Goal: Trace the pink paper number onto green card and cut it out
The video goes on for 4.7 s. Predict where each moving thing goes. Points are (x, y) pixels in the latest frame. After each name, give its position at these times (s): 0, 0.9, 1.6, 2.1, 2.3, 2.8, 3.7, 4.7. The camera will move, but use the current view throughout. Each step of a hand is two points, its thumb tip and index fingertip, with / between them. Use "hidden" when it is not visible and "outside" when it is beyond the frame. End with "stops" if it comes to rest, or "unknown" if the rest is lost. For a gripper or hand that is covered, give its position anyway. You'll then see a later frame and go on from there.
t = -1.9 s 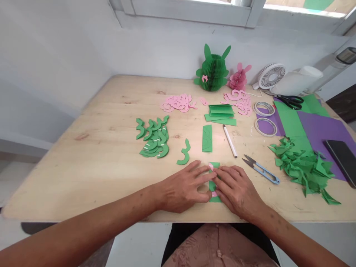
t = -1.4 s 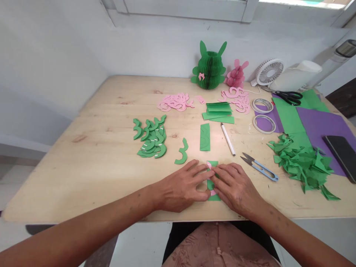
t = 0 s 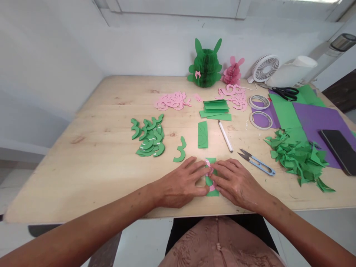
white pen: (225, 136) (225, 136) (225, 136) (225, 136) (225, 136) (225, 136) (222, 139) (217, 170)
left hand: (199, 190)/(212, 189) (192, 190)/(211, 186) (192, 194)/(213, 190) (191, 194)/(213, 190) stops
right hand: (216, 186)/(209, 178) (218, 184)/(209, 177) (219, 184)/(210, 178) (219, 184)/(210, 177) (218, 185)/(209, 178) (224, 183)/(215, 175) (226, 130)/(227, 136) (211, 164)/(203, 155)

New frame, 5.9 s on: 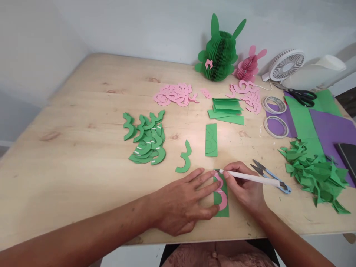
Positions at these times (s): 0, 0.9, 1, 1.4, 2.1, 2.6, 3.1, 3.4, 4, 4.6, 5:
white pen: (251, 178) (247, 179) (247, 179) (248, 181) (250, 184) (252, 186) (253, 189) (253, 190) (254, 193) (255, 196) (256, 197)
right hand: (225, 173)/(224, 174) (222, 173)/(221, 174) (223, 173)/(221, 174) (223, 174)/(222, 175) (225, 176)/(224, 177) (227, 177)/(225, 178) (227, 178)/(226, 180) (228, 180)/(226, 180) (228, 182)/(227, 183) stops

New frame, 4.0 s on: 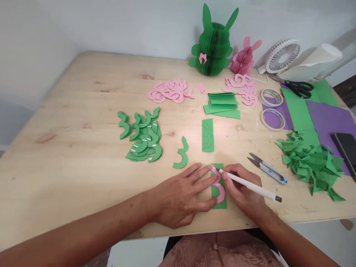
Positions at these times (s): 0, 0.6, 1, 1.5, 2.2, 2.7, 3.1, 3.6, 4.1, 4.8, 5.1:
white pen: (249, 185) (250, 187) (251, 188) (254, 191) (256, 194) (257, 197) (257, 200) (256, 203) (255, 208) stops
right hand: (225, 175)/(224, 176) (226, 176)/(224, 177) (226, 177)/(225, 178) (229, 178)/(227, 180) (230, 180)/(228, 182) (231, 182)/(229, 184) (231, 184)/(229, 185) (230, 186)/(228, 186) (229, 189)/(227, 189) (229, 192)/(226, 193) (228, 191)/(225, 192)

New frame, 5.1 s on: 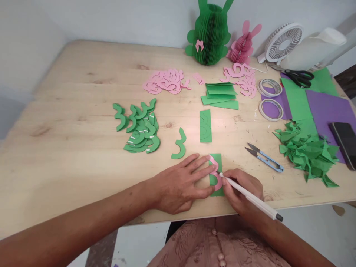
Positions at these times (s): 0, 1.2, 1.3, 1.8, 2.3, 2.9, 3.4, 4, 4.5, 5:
white pen: (250, 196) (251, 175) (251, 176) (253, 178) (251, 177) (250, 177) (251, 177) (254, 182) (256, 186) (258, 193)
right hand: (225, 179)/(222, 180) (227, 174)/(225, 176) (226, 175)/(224, 177) (226, 173)/(226, 176) (226, 174)/(223, 176) (226, 174)/(224, 176) (226, 174)/(224, 177) (228, 176)/(227, 180) (229, 178)/(227, 181) (231, 180)/(230, 184)

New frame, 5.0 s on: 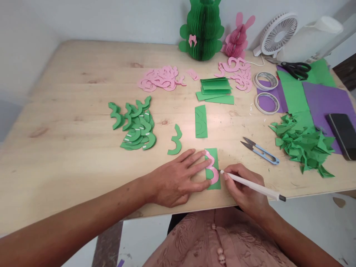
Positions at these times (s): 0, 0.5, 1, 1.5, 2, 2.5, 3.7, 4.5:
white pen: (252, 185) (252, 190) (251, 195) (251, 199) (251, 201) (259, 205) (244, 214) (244, 213)
right hand: (226, 174)/(225, 177) (227, 177)/(226, 180) (227, 180)/(224, 181) (228, 183)/(225, 184) (228, 184)/(224, 184) (231, 185)/(227, 183) (225, 187)/(218, 181) (224, 187)/(219, 181)

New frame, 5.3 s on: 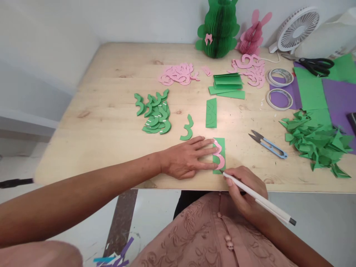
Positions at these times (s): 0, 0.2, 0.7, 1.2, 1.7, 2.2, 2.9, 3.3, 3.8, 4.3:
white pen: (258, 197) (250, 192) (245, 190) (243, 191) (244, 191) (244, 192) stops
right hand: (231, 178)/(225, 175) (225, 177)/(222, 177) (222, 175)/(220, 177) (221, 176)/(219, 176) (221, 177)/(219, 176) stops

